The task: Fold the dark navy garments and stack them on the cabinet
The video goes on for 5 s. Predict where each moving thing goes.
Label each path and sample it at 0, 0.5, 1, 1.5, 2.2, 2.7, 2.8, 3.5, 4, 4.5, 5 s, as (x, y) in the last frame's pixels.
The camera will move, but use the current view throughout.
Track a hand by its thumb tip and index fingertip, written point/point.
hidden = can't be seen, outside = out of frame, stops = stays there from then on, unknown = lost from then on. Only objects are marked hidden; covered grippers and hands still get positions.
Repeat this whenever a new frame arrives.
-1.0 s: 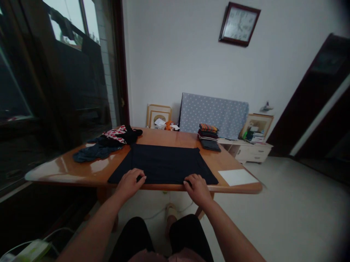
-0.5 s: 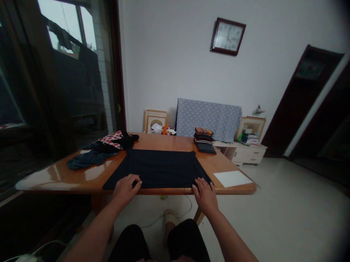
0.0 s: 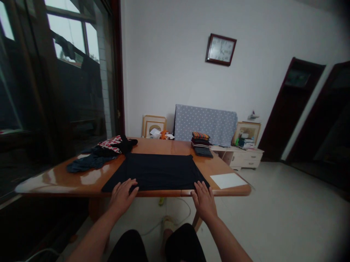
left hand: (137, 189)/(137, 184) (135, 192)/(138, 184) (136, 192)/(137, 184) (136, 191)/(137, 183) (135, 193)/(137, 184) (135, 193)/(138, 184) (136, 193)/(138, 184) (136, 192)/(138, 183) (135, 187)/(136, 180) (120, 179)/(121, 179) (146, 178)/(145, 170)
right hand: (193, 193)/(195, 184) (194, 195)/(195, 185) (194, 195)/(195, 185) (194, 194)/(195, 184) (194, 197)/(195, 186) (194, 196)/(195, 186) (194, 196)/(195, 185) (204, 187)/(204, 181) (203, 181)/(202, 177) (199, 180)/(199, 179) (180, 177)/(183, 172)

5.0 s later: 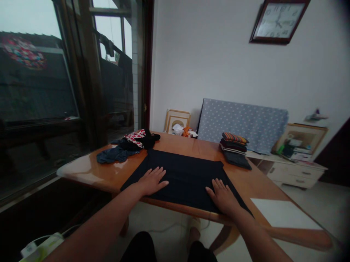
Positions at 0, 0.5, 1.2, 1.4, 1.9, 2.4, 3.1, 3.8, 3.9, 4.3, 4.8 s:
dark navy garment: (185, 179) (185, 179) (185, 179) (185, 179) (187, 183) (185, 185) (185, 187) stops
left hand: (168, 183)/(167, 172) (178, 174)/(179, 173) (179, 190)/(180, 175) (175, 179)/(175, 171) (159, 152)/(160, 150) (157, 154)/(160, 149) unknown
right hand: (209, 190)/(211, 182) (196, 179)/(198, 174) (190, 191)/(191, 180) (197, 185)/(196, 178) (220, 163)/(217, 161) (217, 163)/(215, 159) (216, 164)/(215, 164) (232, 181)/(229, 179) (236, 188)/(232, 185) (242, 209)/(237, 202) (243, 215)/(238, 208)

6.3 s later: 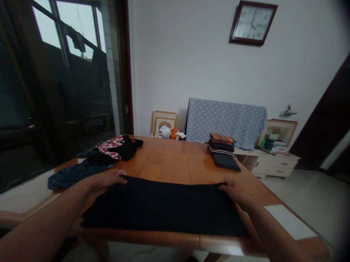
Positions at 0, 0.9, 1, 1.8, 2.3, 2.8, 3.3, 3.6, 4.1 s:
dark navy garment: (168, 207) (178, 191) (178, 191) (175, 193) (172, 194) (174, 194) (174, 194) (174, 194) (174, 191)
right hand: (222, 187)/(221, 188) (212, 191)/(213, 185) (212, 192)/(212, 187) (213, 193)/(213, 186) (208, 188)/(209, 181) (172, 210)/(170, 204) (172, 212)/(171, 209) (175, 196)/(176, 192) (191, 192)/(193, 186)

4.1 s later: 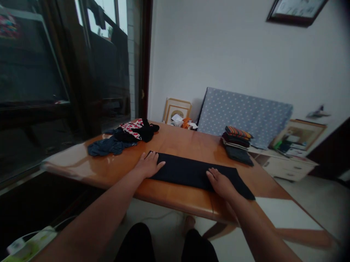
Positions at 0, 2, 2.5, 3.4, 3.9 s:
left hand: (164, 163)/(159, 156) (165, 163)/(159, 155) (173, 167)/(169, 157) stops
right hand: (207, 174)/(208, 170) (222, 172)/(230, 167) (221, 173)/(224, 167) (206, 171)/(209, 164) (211, 172)/(217, 166)

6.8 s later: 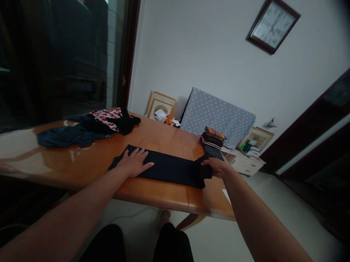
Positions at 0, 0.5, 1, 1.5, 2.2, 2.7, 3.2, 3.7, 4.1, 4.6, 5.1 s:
dark navy garment: (167, 168) (162, 167) (161, 168) (160, 167) (161, 167) (160, 167) stops
right hand: (201, 165)/(201, 162) (183, 168)/(184, 164) (181, 166)/(182, 164) (178, 168)/(179, 166) (179, 167)/(179, 166) (174, 163)/(175, 165) (177, 160)/(176, 156) (168, 166)/(171, 159) (167, 165)/(171, 158) (167, 165)/(172, 157) (202, 168)/(197, 166)

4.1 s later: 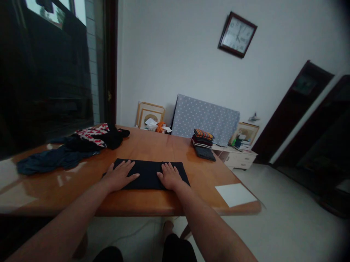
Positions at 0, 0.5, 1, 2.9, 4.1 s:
right hand: (158, 173)/(163, 165) (158, 172)/(163, 164) (192, 169)/(187, 169) (196, 182)/(192, 183) (196, 183)/(193, 180)

